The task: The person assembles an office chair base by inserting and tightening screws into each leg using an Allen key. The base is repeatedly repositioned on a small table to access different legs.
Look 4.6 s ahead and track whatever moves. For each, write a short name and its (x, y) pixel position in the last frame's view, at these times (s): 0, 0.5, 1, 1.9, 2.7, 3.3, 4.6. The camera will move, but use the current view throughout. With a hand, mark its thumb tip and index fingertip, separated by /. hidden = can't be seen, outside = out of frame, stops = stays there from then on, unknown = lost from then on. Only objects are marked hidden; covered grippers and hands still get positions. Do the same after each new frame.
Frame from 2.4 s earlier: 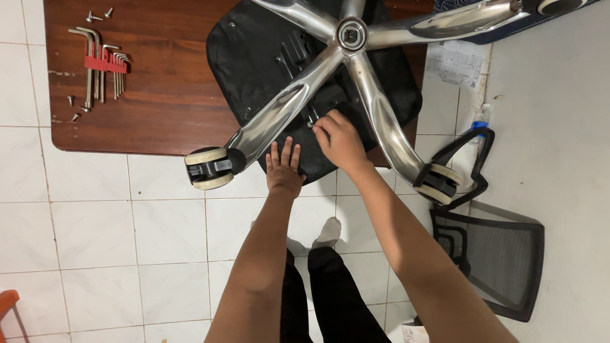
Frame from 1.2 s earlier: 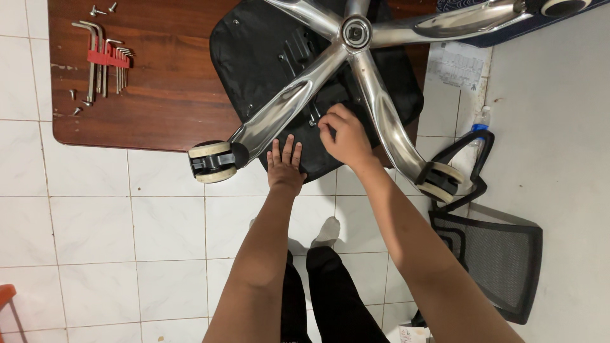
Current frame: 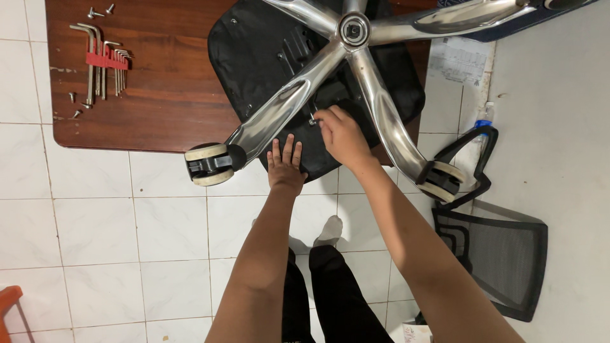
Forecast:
silver Allen key: (314, 116) (317, 112) (318, 114) (317, 112) (314, 114) (319, 117) (337, 131)
right hand: (322, 122)/(317, 117) (325, 118)/(321, 117) (323, 115)/(327, 102) (321, 119)/(324, 117) (322, 118)/(321, 104) (329, 120)/(323, 115) (352, 132)/(352, 130)

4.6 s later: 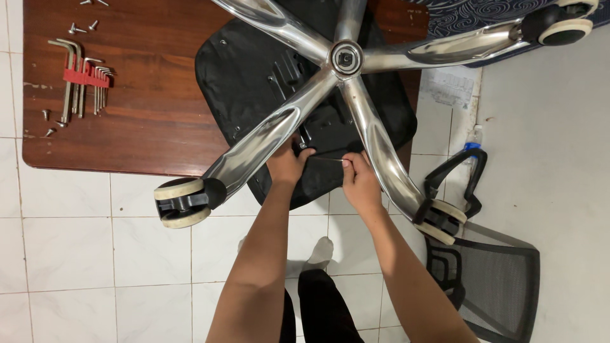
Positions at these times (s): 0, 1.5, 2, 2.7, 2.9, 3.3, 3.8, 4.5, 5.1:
silver Allen key: (330, 159) (326, 166) (326, 166) (327, 169) (327, 168) (328, 169) (327, 172) (320, 190) (402, 302)
small silver screw: (302, 146) (306, 143) (305, 144) (307, 145) (305, 142) (305, 142) (302, 143) (279, 157) outside
left hand: (310, 152)/(298, 145) (312, 149)/(301, 142) (310, 147)/(304, 136) (310, 146)/(305, 138) (311, 148)/(302, 140) (309, 147)/(303, 136) (304, 145)/(301, 139) (288, 152)/(287, 149) (79, 340)/(46, 322)
right hand: (345, 161)/(345, 159) (337, 166)/(337, 163) (336, 167)/(336, 164) (336, 168)/(337, 166) (337, 170)/(337, 167) (338, 170)/(338, 168) (336, 172)/(336, 170) (330, 190)/(331, 190) outside/(504, 256)

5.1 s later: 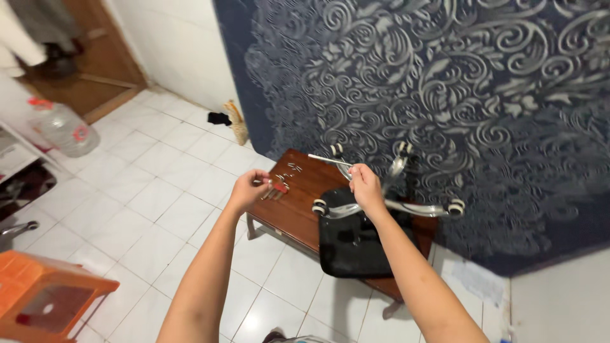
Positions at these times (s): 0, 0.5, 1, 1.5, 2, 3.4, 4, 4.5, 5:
office chair seat with chrome five-leg wheeled base: (376, 212) (376, 212) (376, 212) (376, 212) (376, 212) (376, 212) (376, 212) (376, 212) (354, 214)
silver Allen key: (333, 161) (274, 139) (235, 124) (242, 123) (254, 162) hidden (408, 280) (421, 266) (396, 206)
small silver screw: (261, 181) (218, 148) (172, 118) (192, 139) (228, 177) hidden hidden hidden hidden
left hand: (268, 185)/(267, 179) (219, 149)/(219, 142) (174, 121)/(178, 115) (192, 143)/(194, 140) (228, 180)/(226, 176) (250, 124)/(255, 123) (282, 201)/(284, 197) (296, 204)/(295, 200) (309, 202)/(309, 190)
right hand: (354, 168)/(349, 172) (292, 146)/(288, 154) (249, 128)/(246, 135) (247, 125)/(245, 129) (254, 167)/(252, 171) (304, 161)/(304, 163) (439, 295)/(423, 295) (424, 241)/(433, 245) (398, 204)/(402, 210)

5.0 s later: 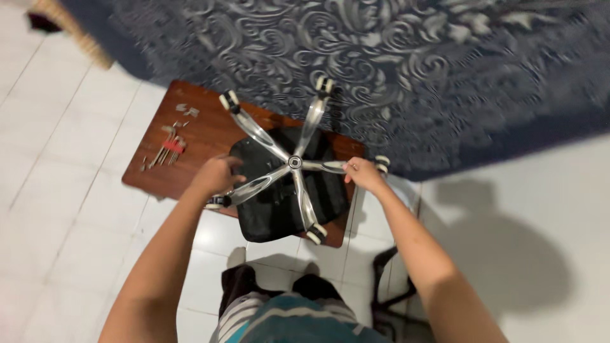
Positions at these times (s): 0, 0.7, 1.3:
office chair seat with chrome five-leg wheeled base: (295, 169) (299, 162) (308, 161)
left hand: (242, 181)/(239, 164) (287, 165)/(271, 172) (291, 166)/(276, 170)
right hand: (343, 166)/(346, 170) (320, 159)/(327, 149) (319, 140)/(318, 142)

